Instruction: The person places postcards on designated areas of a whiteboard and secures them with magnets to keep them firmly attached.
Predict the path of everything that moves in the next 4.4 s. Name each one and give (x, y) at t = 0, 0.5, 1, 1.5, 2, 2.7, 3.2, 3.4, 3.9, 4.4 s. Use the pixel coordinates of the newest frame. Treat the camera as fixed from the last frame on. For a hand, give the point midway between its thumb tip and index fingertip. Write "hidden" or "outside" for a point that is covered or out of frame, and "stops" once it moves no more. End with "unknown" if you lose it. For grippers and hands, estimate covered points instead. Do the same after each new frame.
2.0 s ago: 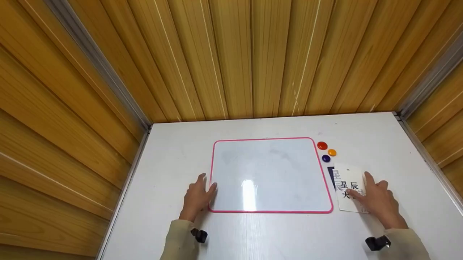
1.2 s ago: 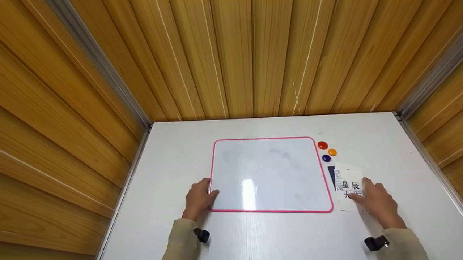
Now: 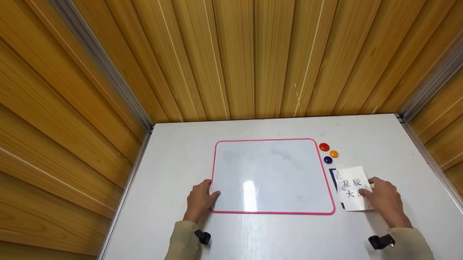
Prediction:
white postcard with four large black characters: (353, 188) (354, 187) (351, 182) (348, 179) (344, 178) (331, 174) (322, 172) (319, 172) (314, 171) (309, 169)
right hand: (370, 189) (371, 184) (368, 180) (365, 178) (361, 176) (346, 171) (337, 169) (334, 169) (330, 168) (323, 167)

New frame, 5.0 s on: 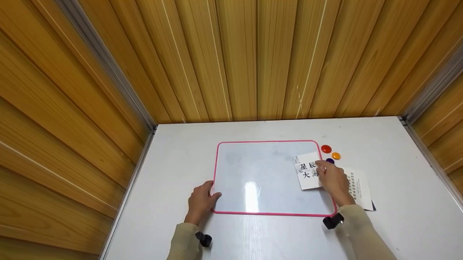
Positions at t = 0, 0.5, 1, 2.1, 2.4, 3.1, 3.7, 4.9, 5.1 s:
right hand: (321, 167) (317, 172) (314, 174) (314, 174) (314, 174) (317, 169) (325, 164) (333, 164) (333, 166)

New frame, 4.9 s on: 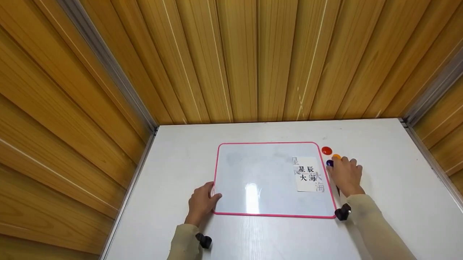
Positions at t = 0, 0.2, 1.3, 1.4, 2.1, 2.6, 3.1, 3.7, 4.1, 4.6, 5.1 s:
round dark blue magnet: (330, 163) (330, 163) (330, 163) (329, 163) (327, 159) (324, 155) (321, 154) (316, 152) (313, 153) (308, 153) (306, 153)
right hand: (334, 166) (334, 168) (334, 166) (334, 166) (331, 163) (328, 157) (325, 156) (321, 155) (316, 154) (313, 156) (310, 156)

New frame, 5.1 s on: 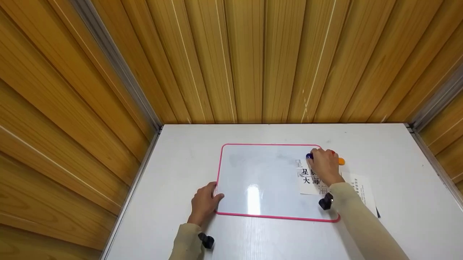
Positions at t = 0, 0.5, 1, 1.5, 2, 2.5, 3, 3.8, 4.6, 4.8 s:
right hand: (314, 159) (312, 160) (311, 160) (311, 160) (311, 158) (313, 157) (316, 159) (332, 164) (348, 174) (353, 177)

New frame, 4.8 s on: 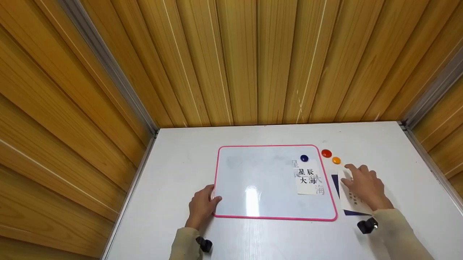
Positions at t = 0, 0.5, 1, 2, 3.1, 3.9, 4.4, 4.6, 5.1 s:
white postcard with small vertical text: (352, 193) (352, 193) (355, 192) (355, 192) (353, 188) (352, 187) (351, 186) (351, 186) (351, 182)
right hand: (348, 176) (360, 185) (363, 193) (364, 196) (366, 192) (365, 190) (370, 184) (369, 183) (369, 178)

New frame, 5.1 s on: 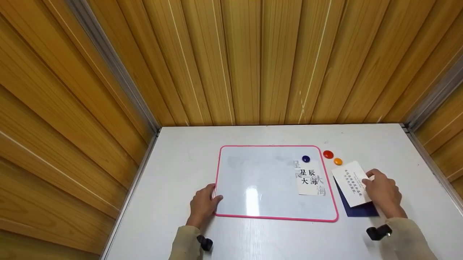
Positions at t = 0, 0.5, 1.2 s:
white postcard with small vertical text: (353, 183) (351, 180) (342, 176)
right hand: (370, 180) (369, 176) (359, 172)

